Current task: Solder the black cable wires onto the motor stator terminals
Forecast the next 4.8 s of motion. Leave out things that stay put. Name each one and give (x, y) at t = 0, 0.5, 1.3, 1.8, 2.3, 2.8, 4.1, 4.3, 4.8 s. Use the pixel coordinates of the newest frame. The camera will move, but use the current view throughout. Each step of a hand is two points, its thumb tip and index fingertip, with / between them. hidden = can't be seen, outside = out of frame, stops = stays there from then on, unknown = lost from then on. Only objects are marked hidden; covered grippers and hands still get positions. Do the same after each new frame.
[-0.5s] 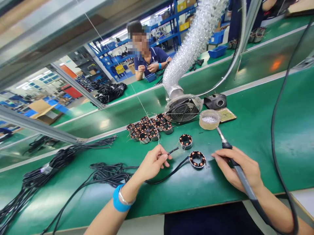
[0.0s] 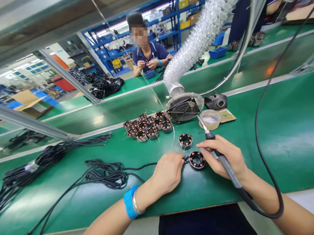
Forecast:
soldering iron with gray handle: (223, 160) (207, 150) (194, 154) (205, 157) (224, 163) (229, 157) (224, 171) (224, 171) (201, 160)
loosely coiled black cable: (108, 175) (109, 171) (108, 169) (108, 168) stops
thin silver solder wire: (166, 114) (147, 114) (146, 114) (152, 113) (151, 113) (151, 115) stops
left hand: (181, 161)/(184, 161) (185, 148)/(182, 156) (182, 152)/(180, 159) (184, 151)/(180, 160) (182, 151)/(179, 157) (182, 152)/(180, 158) stops
right hand: (203, 148)/(199, 146) (189, 147)/(186, 137) (184, 146)/(177, 143) (188, 149)/(184, 148) (207, 156)/(197, 143) (211, 153)/(205, 151) (209, 165)/(200, 157) (208, 162)/(198, 154) (187, 151)/(180, 150)

